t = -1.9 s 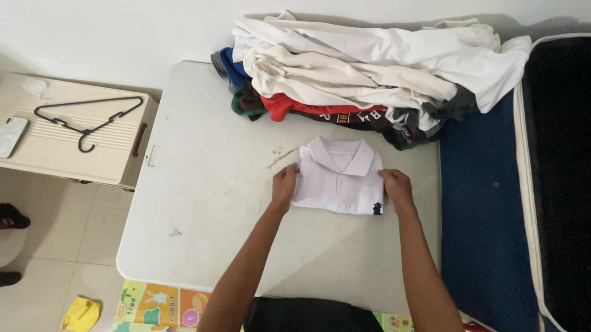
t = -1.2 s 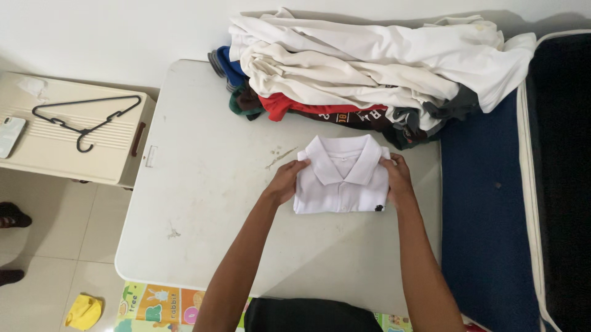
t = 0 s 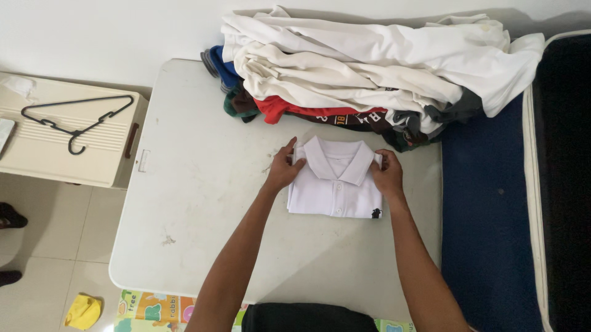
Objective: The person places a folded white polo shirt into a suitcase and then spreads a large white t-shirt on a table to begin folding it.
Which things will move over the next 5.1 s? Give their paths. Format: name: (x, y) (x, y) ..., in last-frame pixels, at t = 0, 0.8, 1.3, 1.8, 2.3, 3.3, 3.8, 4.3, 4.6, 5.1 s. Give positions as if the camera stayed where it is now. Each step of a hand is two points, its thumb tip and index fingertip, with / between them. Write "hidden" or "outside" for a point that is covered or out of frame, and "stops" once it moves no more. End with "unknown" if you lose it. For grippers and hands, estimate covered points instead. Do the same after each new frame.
left hand: (304, 162)/(297, 141) (300, 148)/(298, 150) (326, 175)/(317, 154) (326, 177)/(316, 154) (326, 179)/(312, 155) (295, 212)/(288, 204) (291, 206)/(289, 203) (294, 203)/(290, 206) (293, 198)/(291, 199) (291, 181)/(291, 184)
right hand: (372, 163)/(376, 152) (374, 157)/(377, 150) (374, 156)/(376, 147) (369, 159)/(370, 141) (344, 174)/(357, 155) (366, 209)/(379, 199) (372, 207)/(375, 202) (372, 207)/(376, 209) (374, 204)/(379, 205) (373, 190)/(374, 189)

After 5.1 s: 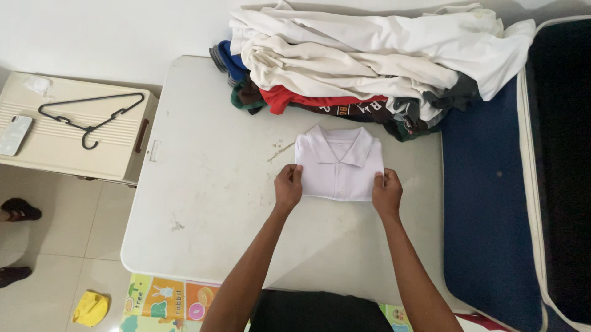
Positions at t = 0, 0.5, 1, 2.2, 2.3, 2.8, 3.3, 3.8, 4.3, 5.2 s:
left hand: (300, 166)/(299, 170) (305, 150)/(302, 151) (308, 138)/(302, 147) (309, 137)/(304, 143) (309, 139)/(305, 143) (306, 135)/(303, 141) (305, 136)/(299, 139) (300, 132)/(294, 138) (304, 148)/(299, 153) (300, 155)/(297, 169)
right hand: (378, 173)/(379, 172) (375, 155)/(378, 152) (372, 145)/(378, 146) (375, 142)/(381, 141) (375, 142)/(381, 141) (376, 140)/(380, 141) (377, 141)/(383, 141) (380, 135)/(384, 140) (374, 149)/(377, 151) (377, 157)/(379, 168)

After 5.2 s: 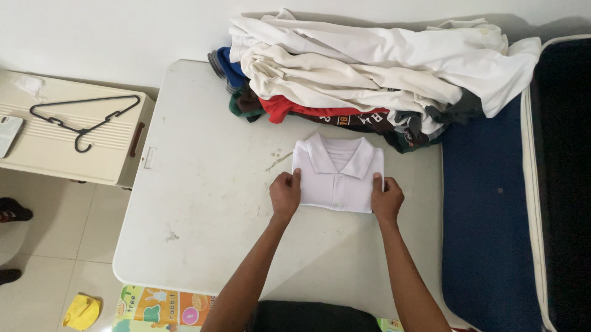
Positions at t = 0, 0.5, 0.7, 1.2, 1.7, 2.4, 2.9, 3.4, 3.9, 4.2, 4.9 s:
folded white polo shirt: (338, 175) (338, 175) (336, 173) (336, 174) (336, 173) (338, 181) (327, 197) (335, 212) (382, 198) (429, 196) outside
left hand: (298, 171)/(295, 185) (326, 171)/(314, 151) (328, 174)/(318, 152) (327, 175)/(318, 153) (308, 181)/(292, 163) (299, 171)/(290, 167) (295, 178)/(293, 180) (312, 182)/(303, 174) (356, 152)/(351, 148) (407, 136)/(393, 130) outside
right hand: (376, 175)/(378, 185) (357, 170)/(368, 155) (343, 173)/(357, 154) (344, 173)/(357, 155) (368, 183)/(377, 171) (379, 190)/(387, 187) (365, 196)/(362, 201) (373, 220)/(373, 222) (440, 227)/(458, 217) (505, 235)/(517, 223) outside

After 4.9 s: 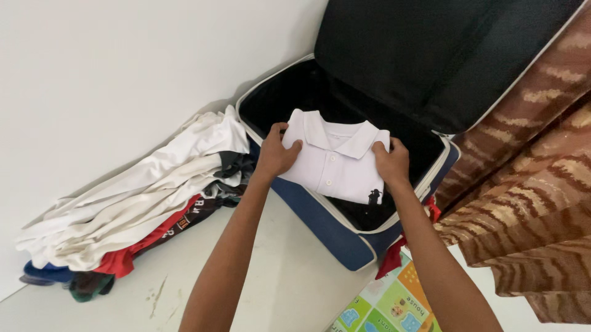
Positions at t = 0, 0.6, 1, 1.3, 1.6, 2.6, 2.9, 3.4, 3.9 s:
folded white polo shirt: (334, 159) (355, 145) (352, 163) (353, 173) (354, 180) (353, 184) (353, 180) (354, 178) (350, 186)
left hand: (299, 142)/(284, 124) (332, 126)/(327, 108) (333, 144)/(332, 128) (334, 157)/(334, 143) (332, 162)/(334, 153) (325, 162)/(326, 160) (327, 162)/(334, 154) (325, 161)/(336, 149) (324, 169)/(330, 157)
right hand: (376, 144)/(380, 139) (385, 145)/(384, 147) (378, 171)/(377, 173) (381, 179)/(380, 180) (383, 182)/(384, 184) (385, 170)/(380, 167) (375, 167)/(366, 146) (373, 175)/(353, 150) (374, 175)/(352, 159)

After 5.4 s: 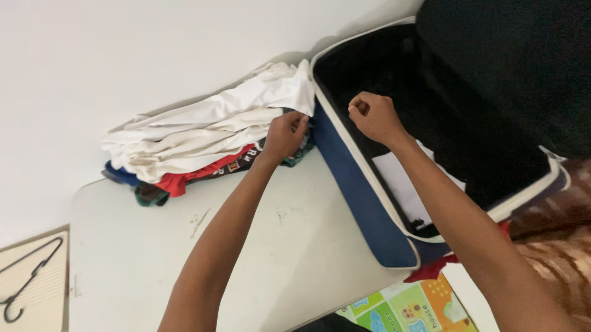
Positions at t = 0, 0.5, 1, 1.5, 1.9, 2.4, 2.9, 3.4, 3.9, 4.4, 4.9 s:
large white t-shirt: (226, 103) (226, 103) (232, 111) (240, 112) (235, 108) (231, 91) (220, 65) (225, 126) (254, 176) stops
left hand: (307, 118)/(305, 119) (184, 156)/(183, 152) (149, 152)/(147, 132) (162, 141)/(159, 122) (152, 134)/(147, 121) (140, 122)/(129, 105) (112, 113)/(92, 95) (137, 174)/(119, 168) (185, 241)/(186, 228) (188, 247)/(177, 233) (187, 239)/(175, 226)
right hand: (351, 109)/(352, 110) (271, 113)/(269, 110) (272, 101)/(258, 77) (272, 94)/(265, 74) (274, 88)/(268, 75) (272, 71)/(259, 53) (271, 43)/(256, 25) (239, 93)/(232, 80) (271, 201)/(258, 189) (277, 205)/(271, 176) (268, 146)/(286, 122)

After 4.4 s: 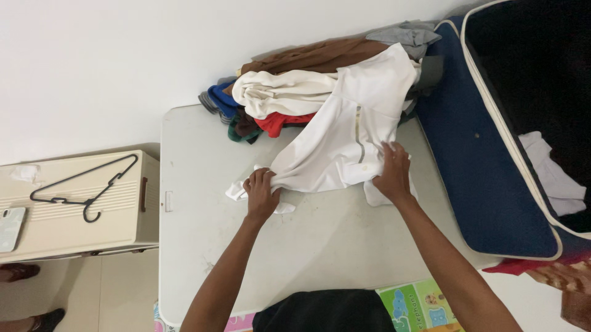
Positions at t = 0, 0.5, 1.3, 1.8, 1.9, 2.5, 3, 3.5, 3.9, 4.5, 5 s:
large white t-shirt: (342, 138) (342, 140) (329, 182) (328, 168) (329, 138) (340, 176) (340, 170) (333, 199) (338, 176) (331, 212) (329, 220)
left hand: (279, 192)/(274, 175) (281, 183)/(273, 167) (274, 198)/(270, 184) (256, 175)/(260, 159) (252, 158)/(254, 142) (278, 214)/(280, 200) (266, 214)/(268, 197) (271, 248)/(276, 235) (266, 219)/(273, 208) (274, 262)/(273, 254) (277, 290)/(270, 274)
right hand: (378, 174)/(385, 143) (386, 113)/(410, 93) (372, 192)/(381, 184) (390, 161)/(390, 149) (408, 135)/(408, 118) (392, 201)/(390, 189) (398, 181)/(394, 164) (397, 227)/(387, 210) (397, 204)/(388, 189) (395, 242)/(393, 233) (384, 266)/(387, 245)

